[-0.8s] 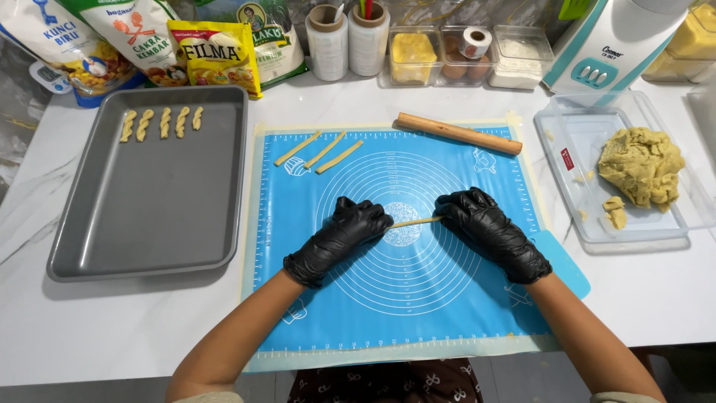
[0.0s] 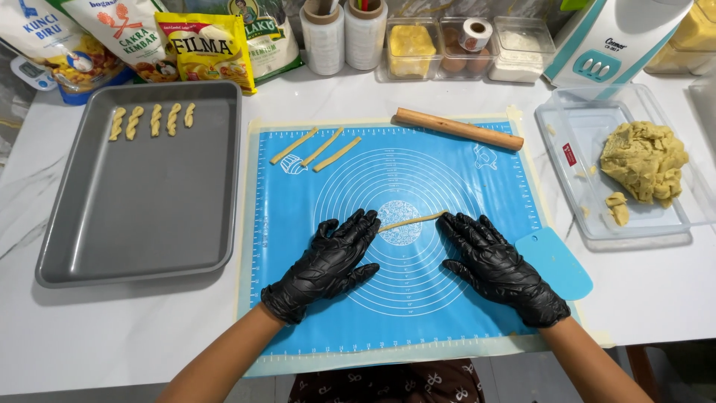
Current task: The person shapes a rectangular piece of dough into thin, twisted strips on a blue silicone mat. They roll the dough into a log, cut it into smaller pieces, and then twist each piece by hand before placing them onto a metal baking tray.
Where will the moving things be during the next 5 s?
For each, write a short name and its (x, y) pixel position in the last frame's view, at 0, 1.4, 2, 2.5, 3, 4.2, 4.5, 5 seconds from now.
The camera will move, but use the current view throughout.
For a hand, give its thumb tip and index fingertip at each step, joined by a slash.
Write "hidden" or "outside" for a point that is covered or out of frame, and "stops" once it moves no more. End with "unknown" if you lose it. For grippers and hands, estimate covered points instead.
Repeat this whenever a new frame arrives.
thin dough strip: (412, 221) (403, 215) (402, 209) (407, 190) (398, 219) (406, 203) stops
left hand: (378, 268)/(390, 223) (385, 291)/(396, 250) (381, 239)/(393, 226) (413, 219)/(408, 208) (402, 204)/(412, 185) (407, 210)/(415, 185) (400, 208)/(407, 197) (416, 225)/(419, 177)
right hand: (442, 262)/(438, 225) (429, 225)/(414, 196) (414, 197)/(388, 177) (415, 187)/(397, 155) (409, 221)/(394, 201) (416, 199)/(406, 172) stops

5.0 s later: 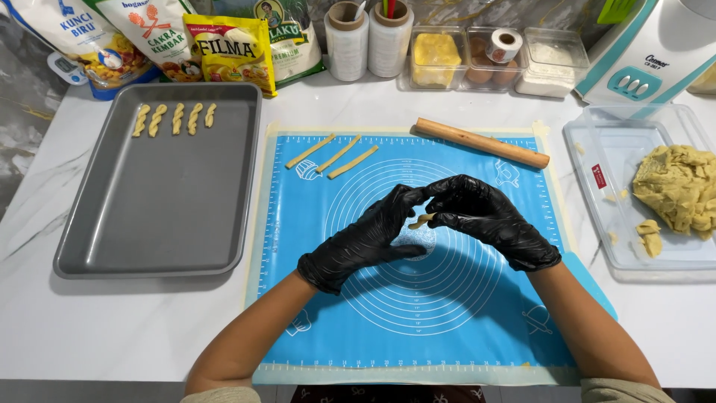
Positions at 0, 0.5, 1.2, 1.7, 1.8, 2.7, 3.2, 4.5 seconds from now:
thin dough strip: (422, 221) (422, 215) (420, 215) (418, 212) (418, 213) (415, 208) (358, 186) (217, 104)
left hand: (434, 243)/(440, 194) (416, 223)/(427, 211) (408, 212)/(416, 204) (408, 213)/(414, 204) (408, 212)/(413, 206) (401, 211)/(406, 199) (360, 182)/(369, 170) (214, 79)/(218, 110)
right hand: (435, 219)/(427, 187) (434, 222)/(428, 193) (433, 223)/(428, 199) (430, 222)/(427, 200) (430, 222)/(427, 200) (428, 220)/(425, 201) (418, 227)/(410, 199) (423, 219)/(409, 207)

